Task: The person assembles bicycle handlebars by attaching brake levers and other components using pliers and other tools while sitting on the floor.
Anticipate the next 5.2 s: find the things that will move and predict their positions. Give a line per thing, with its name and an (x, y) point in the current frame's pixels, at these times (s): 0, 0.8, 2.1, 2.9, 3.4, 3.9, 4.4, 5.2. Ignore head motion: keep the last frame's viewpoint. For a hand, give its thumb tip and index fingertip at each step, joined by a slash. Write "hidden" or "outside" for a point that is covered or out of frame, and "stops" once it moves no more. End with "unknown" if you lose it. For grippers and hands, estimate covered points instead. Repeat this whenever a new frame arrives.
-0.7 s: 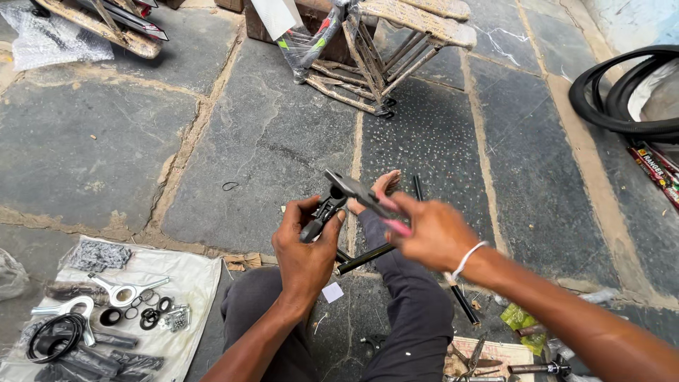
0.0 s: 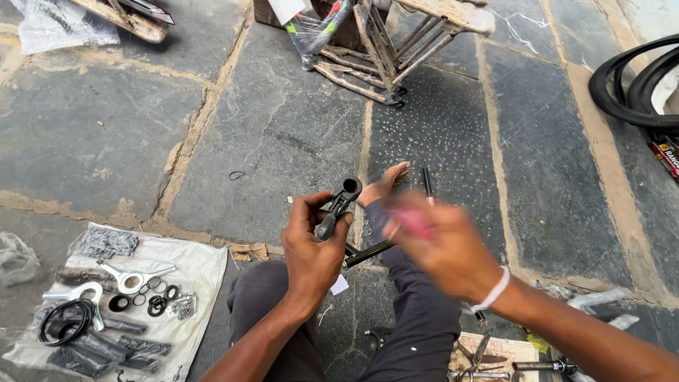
pliers with pink-red handles: (410, 220) (382, 226) hidden hidden hidden outside stops
paper-wrapped handlebar with black stem: (348, 253) (352, 256) (316, 252) (354, 246) (351, 207) (275, 288) (320, 329) (309, 339)
black brake lever: (337, 207) (347, 206) (312, 198) (403, 194) (552, 239) (403, 274) (444, 332) (414, 330)
left hand: (345, 215)/(326, 193) (353, 221)/(301, 172) (342, 215)/(332, 170) (406, 225)/(407, 213) (351, 239)/(337, 219) (267, 289)/(274, 282) (312, 316)/(319, 319) (312, 327)/(316, 331)
right hand: (382, 212)/(382, 192) (398, 250)/(400, 231) (349, 245)/(344, 255) (364, 254)/(360, 259) (367, 214)/(362, 221) (360, 381)/outside outside outside

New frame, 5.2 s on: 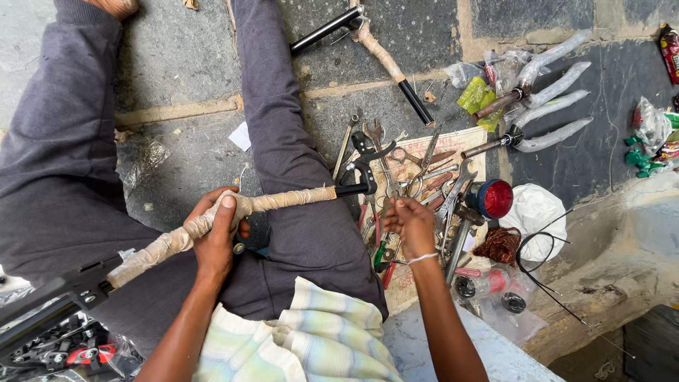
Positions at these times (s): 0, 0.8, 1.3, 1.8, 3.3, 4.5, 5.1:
paper-wrapped handlebar with black stem: (231, 208) (233, 207) (230, 206) (229, 207) (255, 316) (180, 290) (206, 323)
black brake lever: (365, 164) (362, 169) (362, 179) (363, 175) (455, 243) hidden hidden
left hand: (230, 198)/(237, 191) (230, 197)/(239, 193) (232, 193)/(246, 194) (222, 193)/(237, 193) (256, 324)/(266, 295) (166, 275)/(195, 266) (180, 334)/(207, 281)
right hand: (398, 202)/(390, 202) (385, 211)/(383, 208) (402, 195)/(403, 184) (360, 183)/(363, 170) (353, 298)/(347, 280) (429, 323)/(389, 260) outside/(341, 331)

